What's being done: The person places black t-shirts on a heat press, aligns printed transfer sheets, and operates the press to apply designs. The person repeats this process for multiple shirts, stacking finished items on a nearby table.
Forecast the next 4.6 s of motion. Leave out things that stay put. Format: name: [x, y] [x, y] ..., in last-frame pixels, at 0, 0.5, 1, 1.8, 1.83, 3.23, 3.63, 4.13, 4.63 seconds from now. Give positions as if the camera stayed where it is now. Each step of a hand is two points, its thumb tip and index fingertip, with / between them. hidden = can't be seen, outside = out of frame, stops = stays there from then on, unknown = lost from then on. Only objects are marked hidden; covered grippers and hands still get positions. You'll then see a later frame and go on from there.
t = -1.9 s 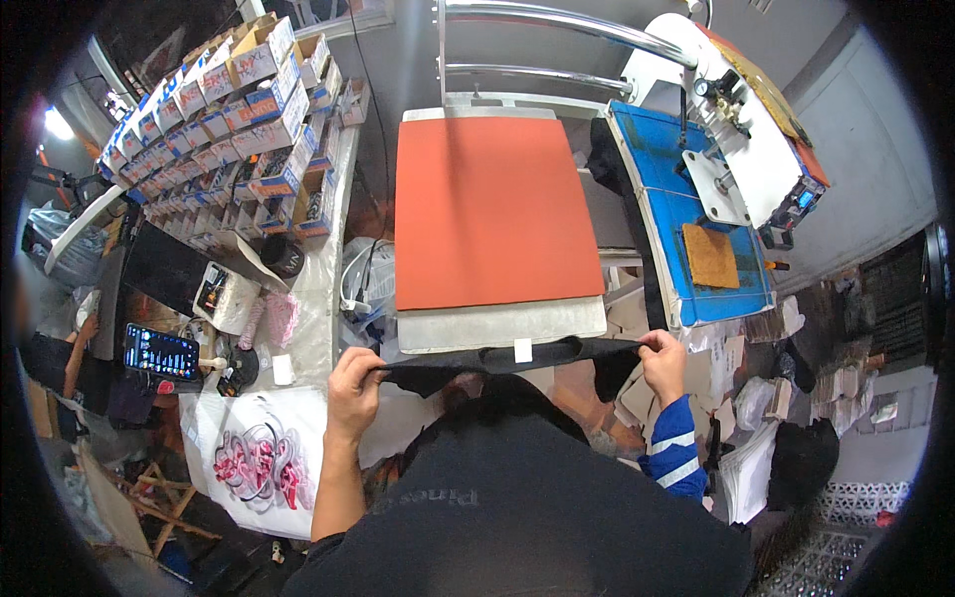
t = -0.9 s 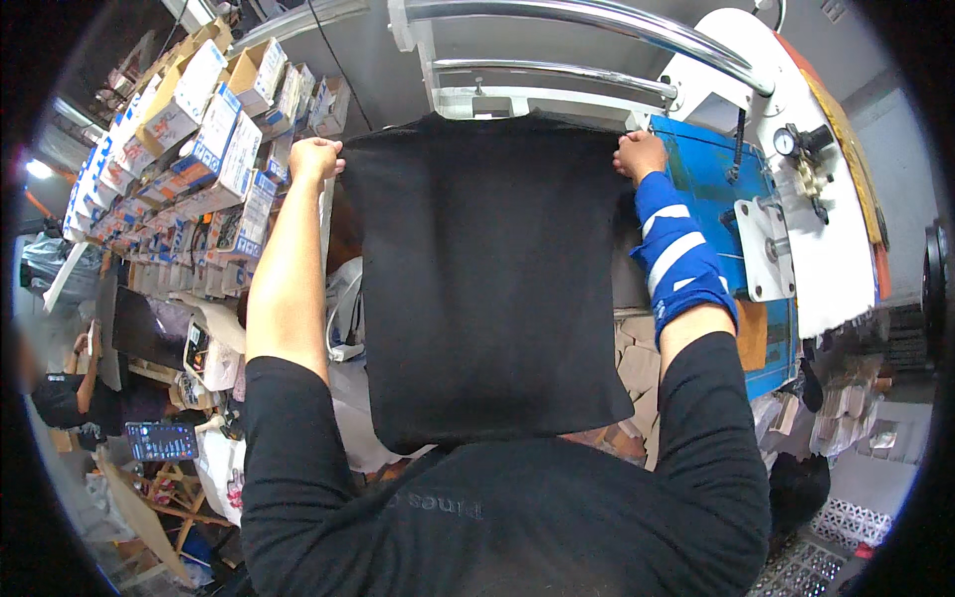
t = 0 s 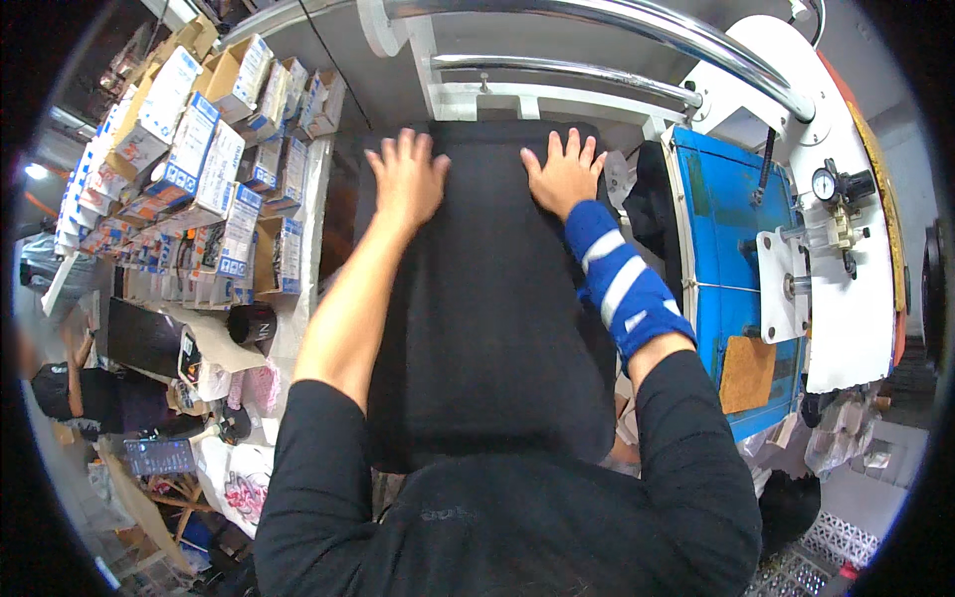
black t-shirt: [492, 284] [493, 295] [493, 295] [491, 303] [492, 305] [488, 309] [488, 307] [490, 292] [481, 281]
left hand: [455, 170]/[438, 142] [373, 378]/[343, 354] [451, 207]/[453, 180] [355, 350]/[362, 352] [361, 366]/[368, 369] [340, 389]/[351, 374] [334, 387]/[345, 373] [366, 377]/[388, 383] [370, 170]/[389, 176]
right hand: [519, 160]/[546, 134] [595, 399]/[626, 373] [574, 391]/[588, 370] [619, 364]/[609, 361] [622, 368]/[611, 363] [628, 378]/[621, 373] [625, 382]/[618, 380] [606, 379]/[590, 372] [587, 173]/[573, 174]

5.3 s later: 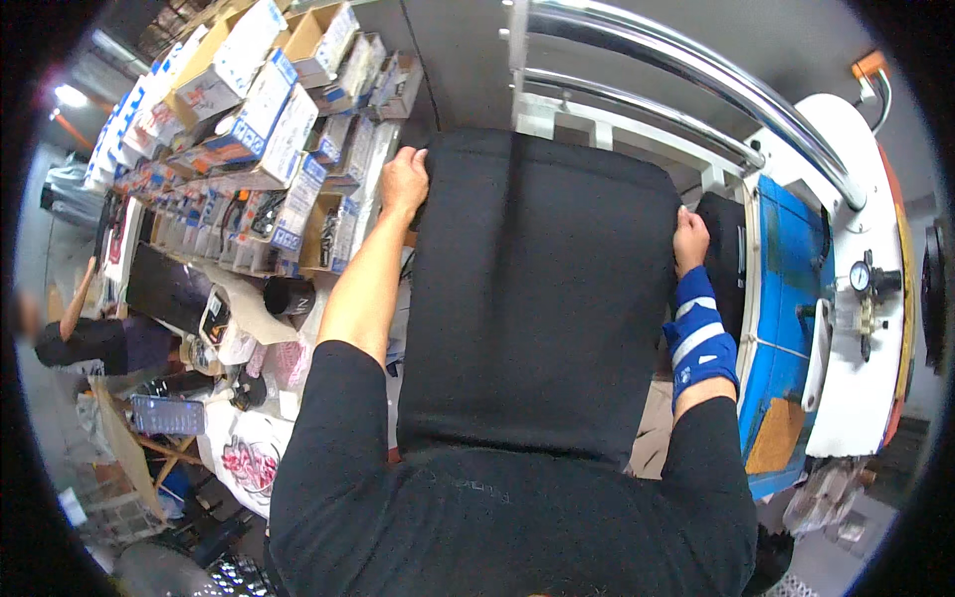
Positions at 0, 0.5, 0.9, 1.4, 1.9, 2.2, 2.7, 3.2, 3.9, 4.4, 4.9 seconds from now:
black t-shirt: [537, 291] [531, 294] [541, 291] [533, 309] [526, 325] [529, 326] [553, 321] [551, 312] stops
left hand: [421, 151]/[415, 156] [426, 146]/[421, 136] [496, 160]/[494, 158] [422, 275]/[401, 262] [396, 393]/[405, 380] [397, 390]/[406, 380] [388, 380]/[398, 372] [535, 476]/[549, 467] [553, 215]/[555, 181] [558, 178]/[560, 155] [416, 374]/[402, 352]
right hand: [681, 205]/[678, 214] [663, 193]/[675, 191] [590, 179]/[604, 171] [622, 369]/[651, 352] [655, 415]/[646, 409] [658, 411]/[650, 407] [651, 415]/[647, 416] unknown

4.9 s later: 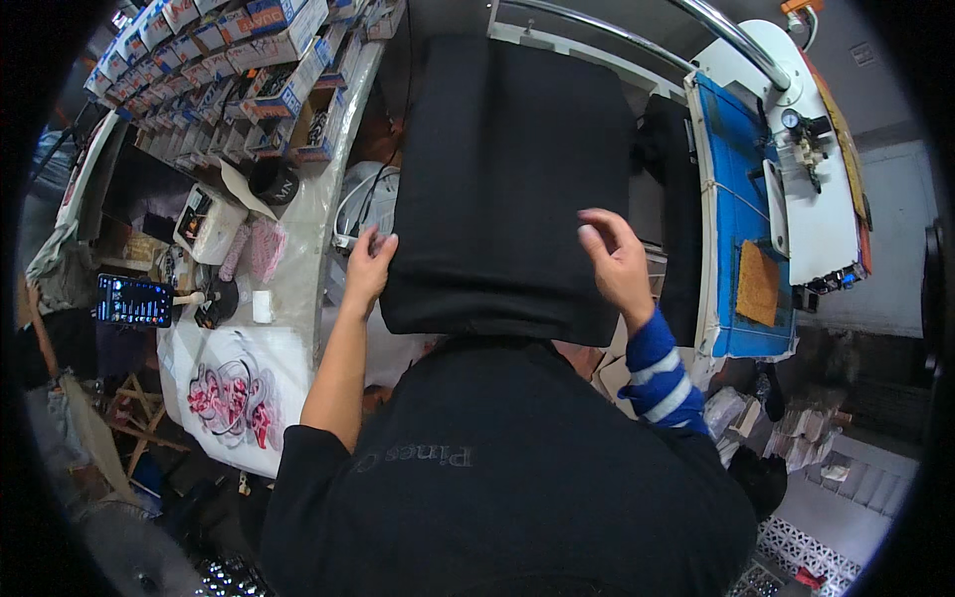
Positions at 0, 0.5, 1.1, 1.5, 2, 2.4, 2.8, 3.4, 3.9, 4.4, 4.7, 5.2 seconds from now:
printed transfer sheet with pink microscope design: [234, 398] [234, 398] [234, 398] [234, 398] [234, 398] [234, 398] [234, 398] [241, 402] [176, 446] [547, 209] [556, 175] [535, 159]
left hand: [394, 239]/[379, 226] [388, 262]/[393, 256] [383, 267]/[386, 263] [385, 260]/[387, 257] [361, 261]/[371, 256] [362, 256]/[370, 253] [474, 344]/[501, 312] [297, 358]/[276, 355] [213, 480]/[215, 474] [557, 264]/[554, 249] [549, 265]/[550, 236] [475, 249]/[466, 206]
right hand: [584, 234]/[584, 221] [621, 269]/[607, 275] [622, 284]/[616, 281] [622, 285]/[617, 281] [627, 284]/[618, 279] [623, 284]/[618, 286] [515, 326]/[516, 287] [491, 299]/[483, 292] [488, 319]/[494, 319] [582, 232]/[559, 232] [587, 235]/[581, 223] [575, 260]/[594, 234]

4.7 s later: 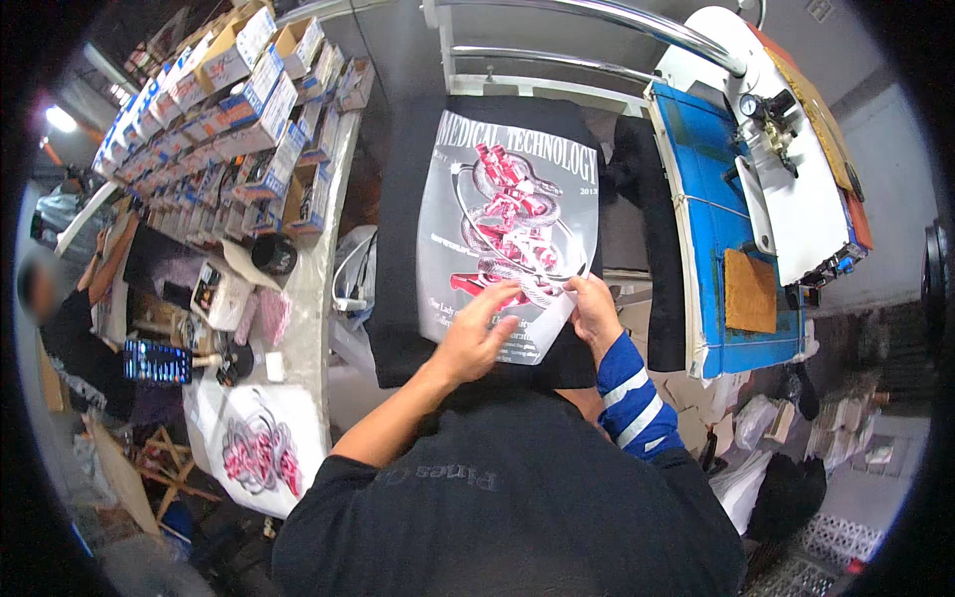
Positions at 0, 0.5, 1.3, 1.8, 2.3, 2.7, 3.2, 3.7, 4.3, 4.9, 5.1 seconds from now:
printed transfer sheet with pink microscope design: [509, 231] [494, 217] [490, 217] [488, 220] [490, 218] [488, 217] [485, 218] [493, 221] stops
left hand: [516, 321]/[516, 291] [453, 310]/[439, 270] [458, 130]/[456, 115] [417, 287]/[412, 255] [414, 282]/[411, 252] [413, 281]/[410, 250] [412, 281]/[409, 250] [399, 208]/[397, 207] [373, 132]/[373, 135] stops
right hand: [565, 280]/[559, 268] [554, 307]/[570, 278] [574, 296]/[584, 283] [554, 298]/[573, 268] [558, 294]/[572, 260] [557, 292]/[571, 260] [556, 291]/[570, 259] [585, 224]/[591, 223] [600, 140]/[595, 141] stops

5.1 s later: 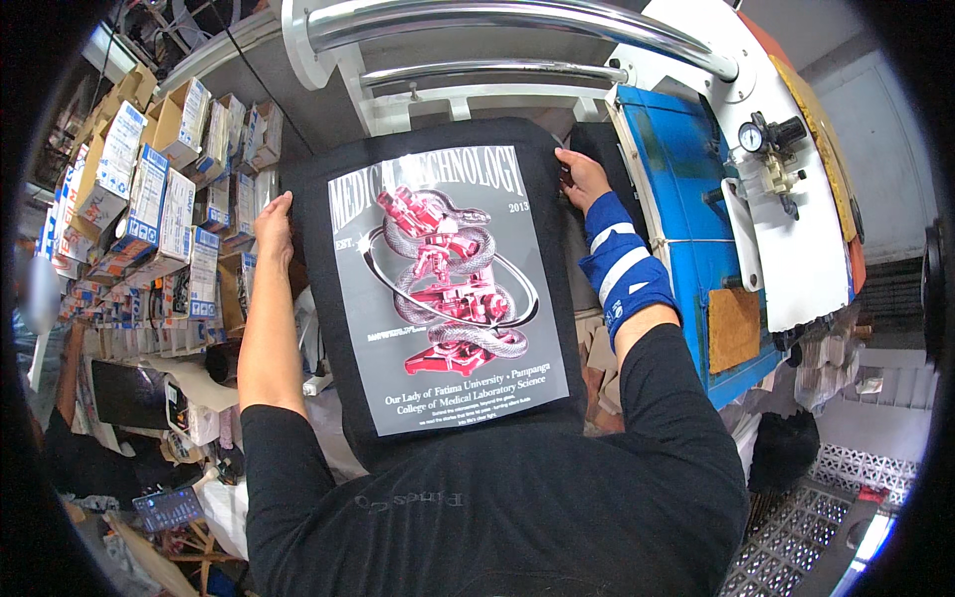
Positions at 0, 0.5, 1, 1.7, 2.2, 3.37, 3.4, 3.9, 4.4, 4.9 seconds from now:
black t-shirt: [442, 284] [446, 285] [445, 291] [442, 296] [450, 319] [453, 321] [459, 313] [449, 305] [442, 302] [449, 317]
left hand: [288, 193]/[291, 194] [290, 195]/[291, 194] [328, 364]/[336, 359] [323, 400]/[314, 380] [363, 398]/[361, 386] [341, 362]/[343, 352] [331, 353]/[338, 345] [311, 391]/[309, 373] [319, 398]/[316, 378] [368, 398]/[368, 388]
right hand: [555, 150]/[552, 149] [563, 160]/[560, 159] [584, 324]/[574, 326] [604, 340]/[599, 330] [563, 365]/[567, 352] [581, 328]/[578, 333] [586, 320]/[577, 330] [600, 332]/[594, 322] [605, 331]/[606, 328] [556, 366]/[560, 352]

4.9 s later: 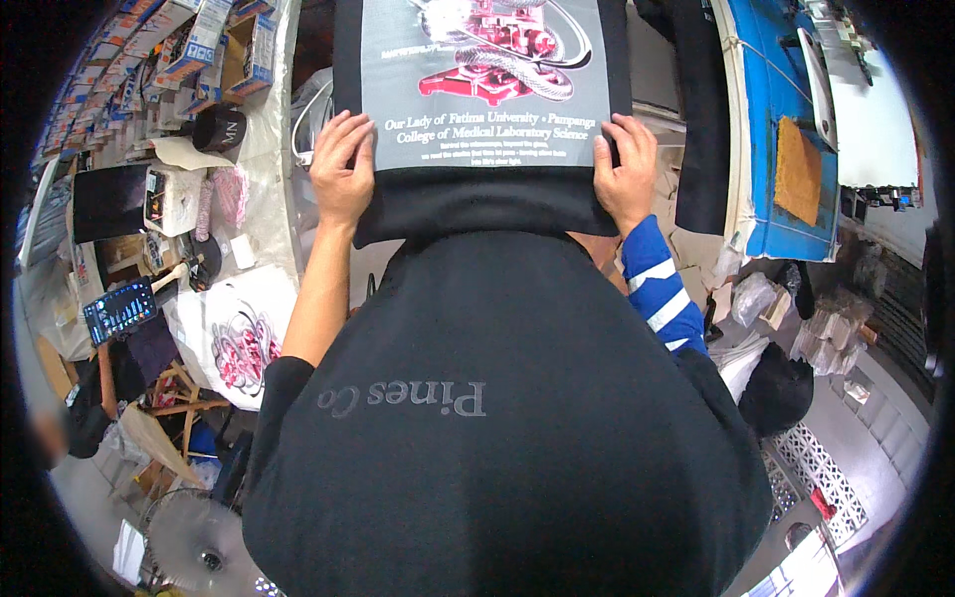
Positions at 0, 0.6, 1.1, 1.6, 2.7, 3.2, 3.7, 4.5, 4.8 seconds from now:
left hand: [367, 137]/[369, 124] [372, 137]/[372, 128] [315, 123]/[322, 120] [323, 143]/[326, 135] outside outside [378, 95]/[372, 79] [379, 96]/[372, 82] [382, 85]/[372, 78]
right hand: [600, 141]/[606, 126] [596, 141]/[603, 127] [646, 124]/[636, 121] [644, 141]/[645, 144] outside outside [578, 101]/[593, 79] [726, 78]/[740, 81] [849, 190]/[841, 199]

